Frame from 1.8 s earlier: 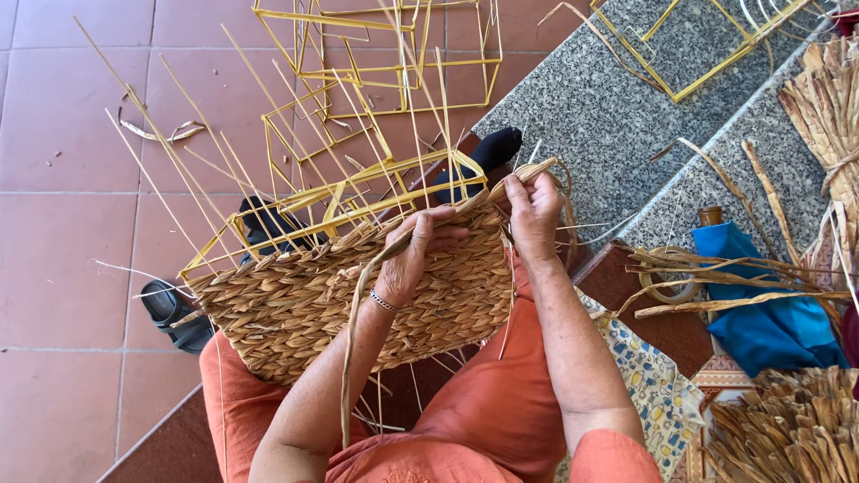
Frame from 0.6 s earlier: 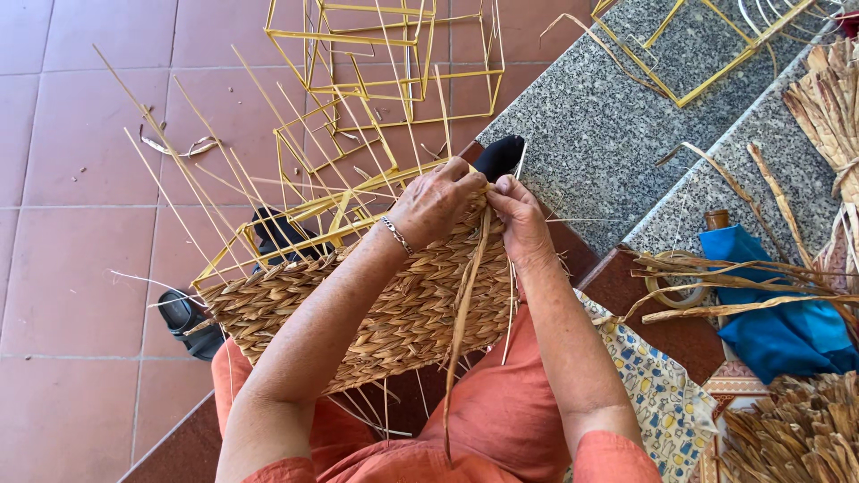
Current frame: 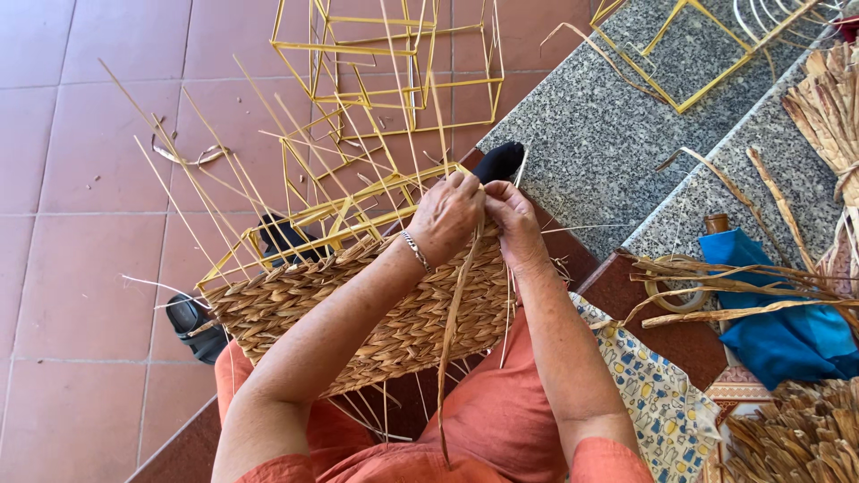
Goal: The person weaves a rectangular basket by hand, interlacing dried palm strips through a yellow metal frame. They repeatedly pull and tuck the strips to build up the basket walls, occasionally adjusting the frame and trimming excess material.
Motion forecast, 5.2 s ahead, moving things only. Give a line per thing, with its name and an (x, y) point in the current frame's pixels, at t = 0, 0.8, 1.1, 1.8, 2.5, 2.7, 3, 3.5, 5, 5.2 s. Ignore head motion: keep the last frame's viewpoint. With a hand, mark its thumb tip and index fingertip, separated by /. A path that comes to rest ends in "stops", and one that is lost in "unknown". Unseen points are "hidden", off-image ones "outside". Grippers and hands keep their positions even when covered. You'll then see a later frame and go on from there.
woven basket on yellow frame: (365, 298) (373, 281) (383, 275) (385, 271) (366, 293) stops
dried palm weaving strands: (459, 288) (458, 277) (467, 259) (463, 260) (458, 269) (460, 267) (505, 254) (398, 198) (375, 177) (376, 210)
left hand: (470, 212)/(474, 199) (488, 201)/(483, 188) (506, 168)/(500, 155) (504, 122)/(503, 116) (393, 290)/(391, 287) (420, 290)/(406, 281) (458, 190)/(450, 165) (467, 249)/(470, 240) (456, 242)/(470, 210) (465, 174)/(457, 165)
right hand: (482, 190)/(482, 181) (480, 166)/(476, 159) (477, 154)/(476, 148) (483, 156)/(478, 150) (500, 207)/(489, 184) (495, 219)/(475, 203) (492, 189)/(484, 183) (468, 200)/(466, 189) (465, 193)/(469, 185) (470, 191)/(469, 181)

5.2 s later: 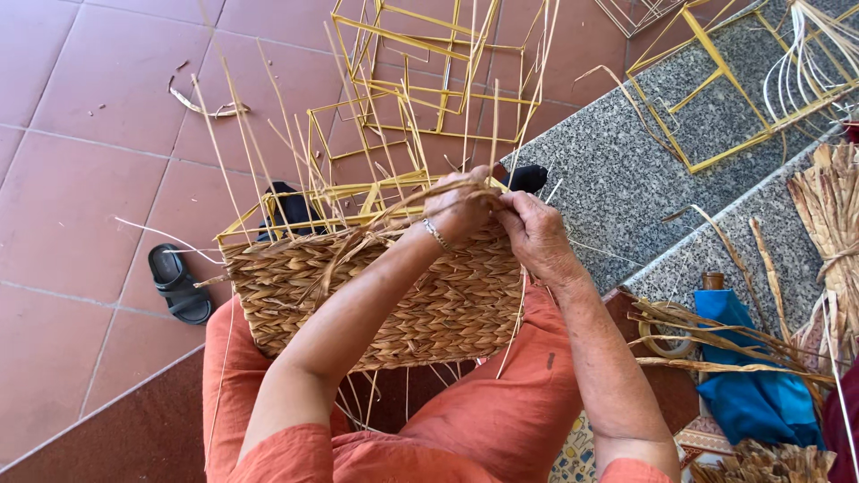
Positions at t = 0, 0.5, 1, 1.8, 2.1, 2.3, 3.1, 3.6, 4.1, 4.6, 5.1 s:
dried palm weaving strands: (403, 208) (414, 265) (419, 232) (378, 208) (403, 223) (397, 214) (424, 248) (419, 238) (414, 220) (386, 183) (416, 261)
left hand: (495, 193)/(489, 182) (478, 278)/(484, 242) (392, 248)/(415, 225) (449, 251)/(469, 219) (472, 179)/(460, 171) (419, 216)/(437, 227) (389, 270)/(399, 257) (427, 273)/(418, 257) (365, 253)/(395, 219) (446, 187)/(446, 187) (421, 292)/(435, 257)
right hand: (499, 210)/(500, 201) (481, 214)/(480, 211) (483, 209)/(499, 183) (474, 216)/(476, 208) (477, 217)/(474, 205) (466, 218)/(466, 204) (458, 214)/(465, 207) (456, 217)/(444, 210) (444, 224)/(447, 212) (453, 220)/(452, 208) (437, 223)/(436, 220)

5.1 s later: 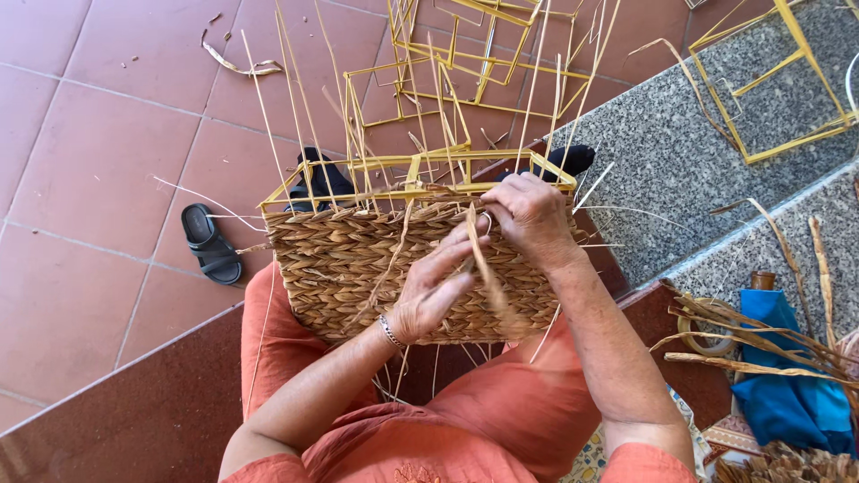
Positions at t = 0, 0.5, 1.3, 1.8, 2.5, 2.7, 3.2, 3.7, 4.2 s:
woven basket on yellow frame: (416, 260) (417, 264) (422, 261) (420, 259) (403, 270) (401, 271) (422, 280) (415, 276) (423, 262)
dried palm weaving strands: (470, 241) (450, 227) (453, 202) (447, 228) (431, 273) (431, 273) (431, 273) (431, 273) (430, 252)
long dried palm strip: (754, 370) (754, 370) (754, 370) (754, 370) (754, 370) (754, 370) (818, 436) (400, 355) (154, 280)
left hand: (468, 272)/(485, 237) (409, 229)/(423, 219) (456, 194)/(451, 161) (431, 224)/(433, 193) (377, 236)/(375, 234) (366, 232)/(363, 236) (376, 265)/(384, 249) (318, 270)/(346, 271) (381, 250)/(390, 232)
right hand: (485, 201)/(485, 198) (485, 196)/(494, 185) (478, 202)/(472, 190) (469, 207)/(464, 198) (552, 261)/(554, 255) (659, 333)/(663, 328) (640, 348)/(649, 351) (459, 308)/(465, 292) (471, 204)/(474, 199)

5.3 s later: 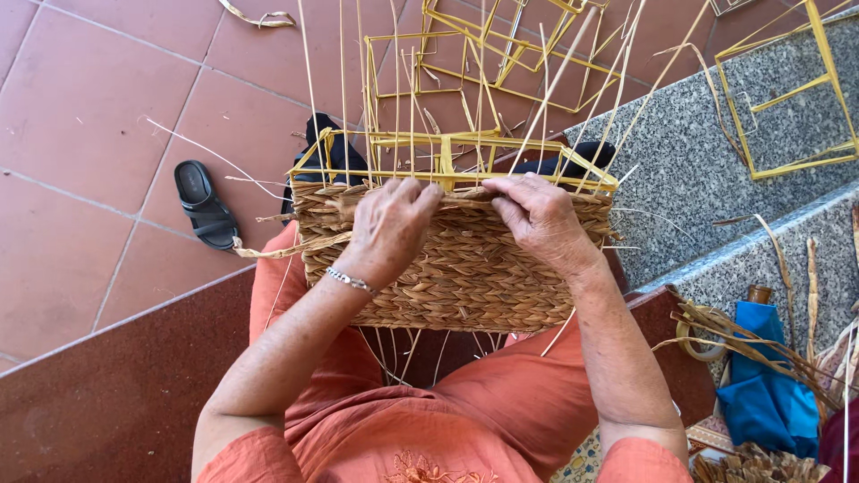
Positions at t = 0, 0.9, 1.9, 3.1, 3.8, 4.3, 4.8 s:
dried palm weaving strands: (459, 199) (431, 191) (442, 225) (454, 198) (449, 202) (438, 211) (430, 216)
long dried palm strip: (315, 244) (325, 256) (293, 258) (375, 75) (561, 69) (559, 101) (558, 101)
left hand: (422, 206)/(436, 193) (422, 187)/(446, 201) (405, 214)/(409, 203) (423, 183)/(429, 151) (435, 224)/(453, 199) (431, 182)/(420, 170) (433, 205)/(449, 211)
right hand: (495, 203)/(486, 185) (483, 188)/(479, 175) (478, 180)/(488, 173) (454, 209)/(460, 193) (461, 229)/(459, 218) (443, 234)/(462, 224) (451, 240)/(456, 220)

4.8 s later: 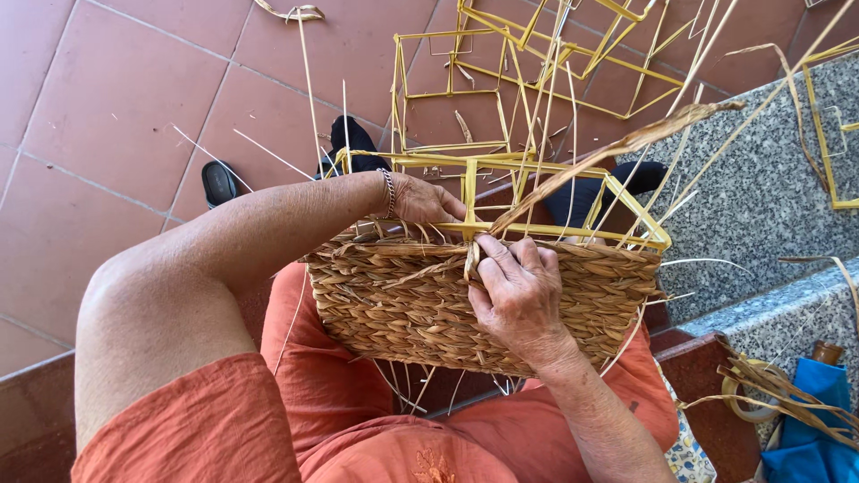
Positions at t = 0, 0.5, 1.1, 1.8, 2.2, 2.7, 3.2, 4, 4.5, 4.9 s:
dried palm weaving strands: (450, 262) (449, 259) (423, 261) (423, 261) (423, 261) (423, 261) (423, 261) (428, 262) (431, 263) (415, 271)
long dried palm strip: (611, 150) (599, 178) (585, 189) hidden hidden hidden hidden hidden (409, 252) (394, 253)
left hand: (458, 230)/(475, 235) (460, 226)/(460, 230) (425, 211)/(410, 196) (409, 182)/(405, 166) (442, 194)/(443, 203) (422, 205)/(420, 208) (433, 216)/(417, 213) (543, 219)/(556, 192) (423, 276)/(408, 266) (404, 302)/(394, 291)
right hand: (473, 282)/(480, 264) (491, 257)/(500, 249) (498, 250)/(528, 228) (693, 263)/(715, 265) (628, 259)/(642, 262) (488, 271)/(493, 268) (488, 263)/(489, 259) (484, 262)/(488, 251) (474, 225)/(474, 213) (468, 209)/(470, 197)

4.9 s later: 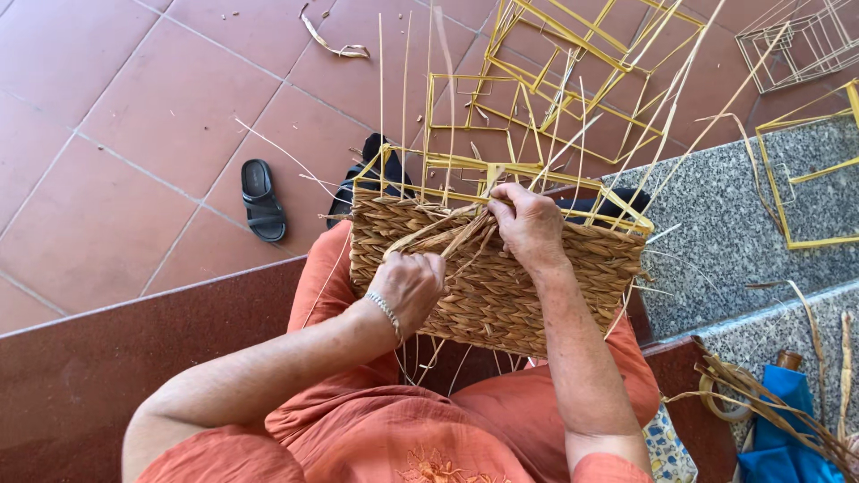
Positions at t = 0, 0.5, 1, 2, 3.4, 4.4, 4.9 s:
dried palm weaving strands: (450, 232) (451, 227) (463, 221) (470, 209) (470, 217) (452, 212) (448, 198)
long dried palm strip: (423, 235) (431, 218) (381, 215) (363, 215) (363, 214) (365, 217) (359, 174)
left hand: (425, 279)/(417, 269) (317, 241)/(318, 232) (463, 271)/(453, 224) (466, 211)/(465, 204) (484, 257)/(485, 241) (439, 245)/(446, 224) (419, 200)/(441, 180)
right hand: (488, 202)/(491, 194) (490, 199)/(490, 187) (493, 201)/(500, 188) (495, 212)/(495, 198) (484, 209)/(486, 194) (482, 189)/(477, 185) (470, 205)/(474, 194)

